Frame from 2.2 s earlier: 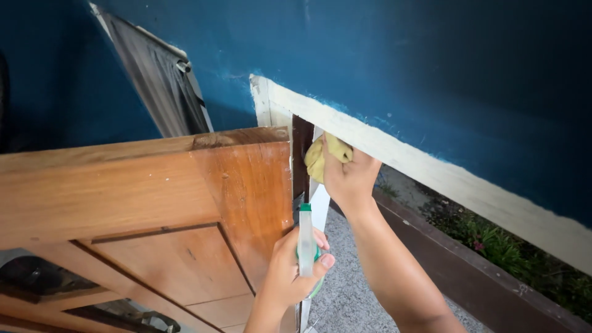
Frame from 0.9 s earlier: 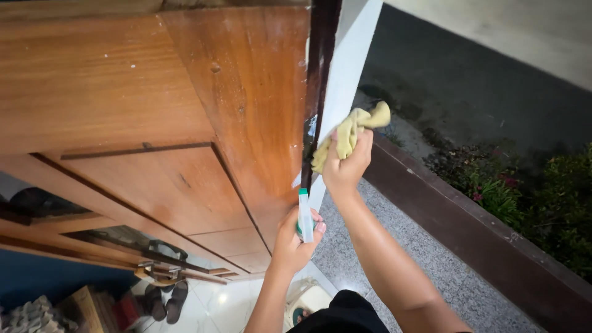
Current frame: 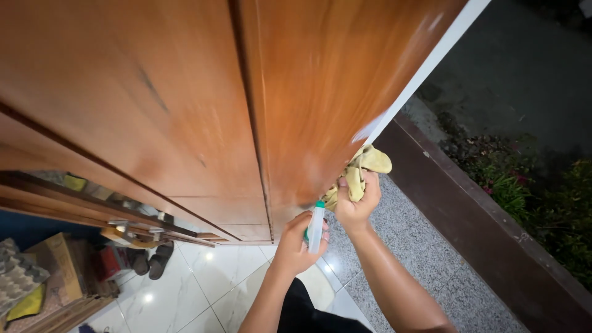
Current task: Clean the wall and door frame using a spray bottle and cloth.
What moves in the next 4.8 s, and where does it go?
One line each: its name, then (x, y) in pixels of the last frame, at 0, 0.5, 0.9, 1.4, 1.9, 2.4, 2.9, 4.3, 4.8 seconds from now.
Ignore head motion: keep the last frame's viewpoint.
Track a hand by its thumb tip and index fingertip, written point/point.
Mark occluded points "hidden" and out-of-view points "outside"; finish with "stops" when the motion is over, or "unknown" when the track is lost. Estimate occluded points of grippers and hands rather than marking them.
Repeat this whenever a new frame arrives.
clear spray bottle with green nozzle: (315, 231) (298, 239) (283, 268) (239, 299) (230, 290) (236, 282) (248, 306) (298, 317) outside
yellow cloth: (358, 174) (328, 198) (314, 234) (296, 267) (279, 283) (278, 287) (292, 321) outside outside
cream plastic stool: (314, 287) (314, 287) (314, 287) (314, 287) (314, 287) (264, 262) (284, 290) (291, 283) (291, 283)
left hand: (324, 237)/(323, 227) (308, 242)/(304, 234) (294, 272)/(291, 267) (252, 292)/(248, 295) (235, 277)/(236, 262) (246, 267)/(240, 246) (260, 298)/(265, 288) (307, 320)/(309, 318) outside
right hand: (345, 175)/(354, 169) (318, 202)/(326, 194) (305, 238)/(312, 234) (293, 267)/(298, 260) (281, 278)/(291, 272) (279, 283)/(288, 283) (294, 318)/(304, 323) outside outside

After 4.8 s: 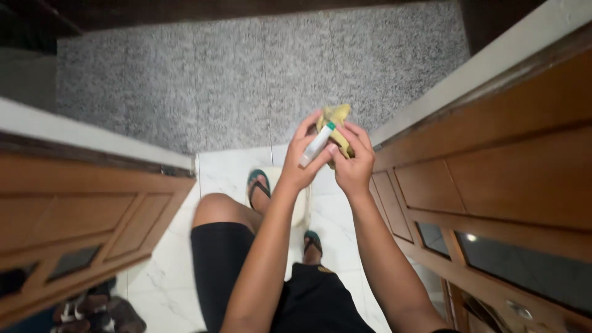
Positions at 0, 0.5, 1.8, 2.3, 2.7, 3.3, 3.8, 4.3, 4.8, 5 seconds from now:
clear spray bottle with green nozzle: (316, 148) (303, 108) (313, 99) (313, 164) (284, 193) (329, 246) hidden hidden (503, 258) (483, 247)
yellow cloth: (337, 132) (333, 104) (379, 117) (369, 152) (328, 107) (278, 62) (369, 185) (424, 192) (404, 168) (399, 166)
left hand: (333, 149)/(332, 133) (320, 109)/(321, 103) (334, 122)/(367, 85) (308, 181)/(354, 152) (312, 126)/(337, 105) (257, 62)/(269, 39) (371, 164)/(414, 139) (440, 177)/(475, 152) (406, 174)/(427, 162) (399, 174)/(417, 161)
right hand: (332, 143)/(338, 124) (321, 113)/(331, 95) (331, 143)/(376, 130) (286, 158)/(375, 131) (281, 172)/(349, 132) (299, 190)/(365, 192) unknown

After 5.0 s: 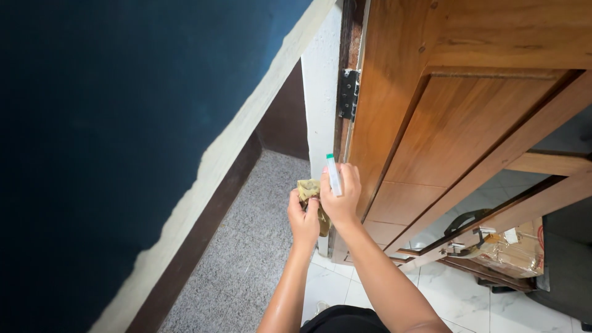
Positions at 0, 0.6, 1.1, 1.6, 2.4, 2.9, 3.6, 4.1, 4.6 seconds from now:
clear spray bottle with green nozzle: (334, 179) (334, 186) (346, 183) (362, 142) (360, 132) (336, 189) (323, 219) (322, 224) (323, 226)
yellow cloth: (311, 196) (311, 200) (318, 200) (319, 149) (317, 144) (309, 198) (303, 226) (304, 233) (306, 235)
left hand: (314, 197)/(311, 190) (314, 202)/(312, 196) (320, 200)/(318, 193) (323, 154)/(319, 145) (320, 149)/(317, 138) (312, 201)/(308, 194) (307, 231)/(304, 227) (306, 236)/(302, 233) (308, 237)/(306, 236)
right hand: (326, 170)/(332, 169) (325, 178)/(329, 179) (336, 173)/(342, 175) (347, 119)/(354, 126) (346, 115)/(353, 120) (326, 176)/(331, 179) (315, 212)/(322, 215) (314, 218)/(321, 219) (316, 221)/(323, 224)

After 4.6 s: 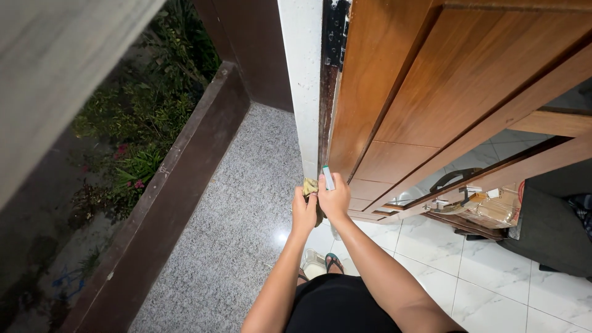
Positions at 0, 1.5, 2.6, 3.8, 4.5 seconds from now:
clear spray bottle with green nozzle: (328, 181) (303, 77) (286, 49) (304, 44) (309, 48)
yellow cloth: (311, 191) (275, 19) outside outside outside
left hand: (314, 193)/(311, 191) (251, 6)/(243, 0) outside outside outside
right hand: (322, 176)/(328, 180) (299, 50)/(305, 45) (280, 7)/(287, 5) (303, 5)/(310, 1) (312, 1)/outside

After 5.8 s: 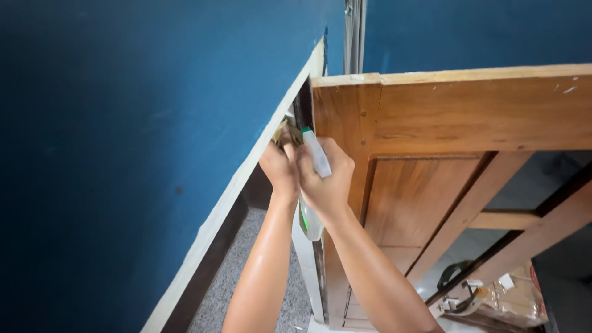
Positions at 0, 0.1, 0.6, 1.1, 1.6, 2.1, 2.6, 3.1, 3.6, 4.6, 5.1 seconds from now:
clear spray bottle with green nozzle: (314, 185) (314, 187) (313, 192) (319, 194) (314, 220) (320, 238) (316, 239) (320, 247) (324, 255) (329, 265) (313, 273)
yellow cloth: (288, 134) (282, 141) (281, 142) (293, 152) (283, 188) (277, 190) (289, 170) (282, 198) (285, 222) (297, 229) (282, 257)
left hand: (285, 131)/(279, 128) (286, 143)/(275, 136) (267, 136)/(266, 131) (275, 124)/(283, 128) (285, 188)/(279, 186) (280, 187)/(269, 183) (292, 176)/(291, 165) (278, 189)/(268, 184) (269, 211)/(268, 213) (298, 230)/(297, 220) (279, 248)/(277, 246)
right hand: (305, 150)/(307, 147) (304, 149)/(304, 146) (301, 158)/(302, 153) (307, 160)/(309, 158) (305, 189)/(309, 190) (313, 208)/(314, 207) (311, 216)/(314, 214) (312, 222)/(316, 220) (316, 227)/(321, 227) (325, 237)/(324, 231) (303, 251)/(305, 248)

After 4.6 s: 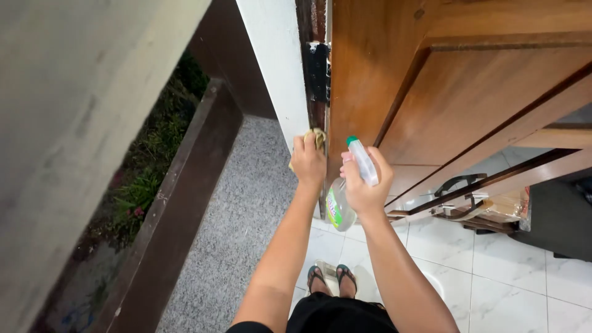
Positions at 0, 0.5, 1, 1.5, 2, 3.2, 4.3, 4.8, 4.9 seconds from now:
clear spray bottle with green nozzle: (352, 187) (332, 192) (305, 201) (304, 190) (313, 178) (327, 185) (264, 177) (254, 148) (260, 152)
yellow cloth: (314, 143) (297, 174) (290, 179) (296, 164) (303, 149) (314, 155) (282, 151) (269, 110) (278, 119)
left hand: (314, 144)/(313, 133) (294, 164)/(291, 161) (272, 190)/(279, 173) (294, 182)/(282, 164) (299, 173)/(288, 147) (326, 184)/(295, 162) (272, 173)/(261, 155) (264, 150)/(252, 111) (268, 154)/(266, 117)
right hand: (349, 157)/(348, 150) (321, 169)/(324, 166) (288, 202)/(285, 194) (290, 181)/(287, 174) (297, 165)/(297, 156) (311, 165)/(309, 156) (282, 155)/(292, 141) (270, 105)/(277, 91) (282, 118)/(285, 106)

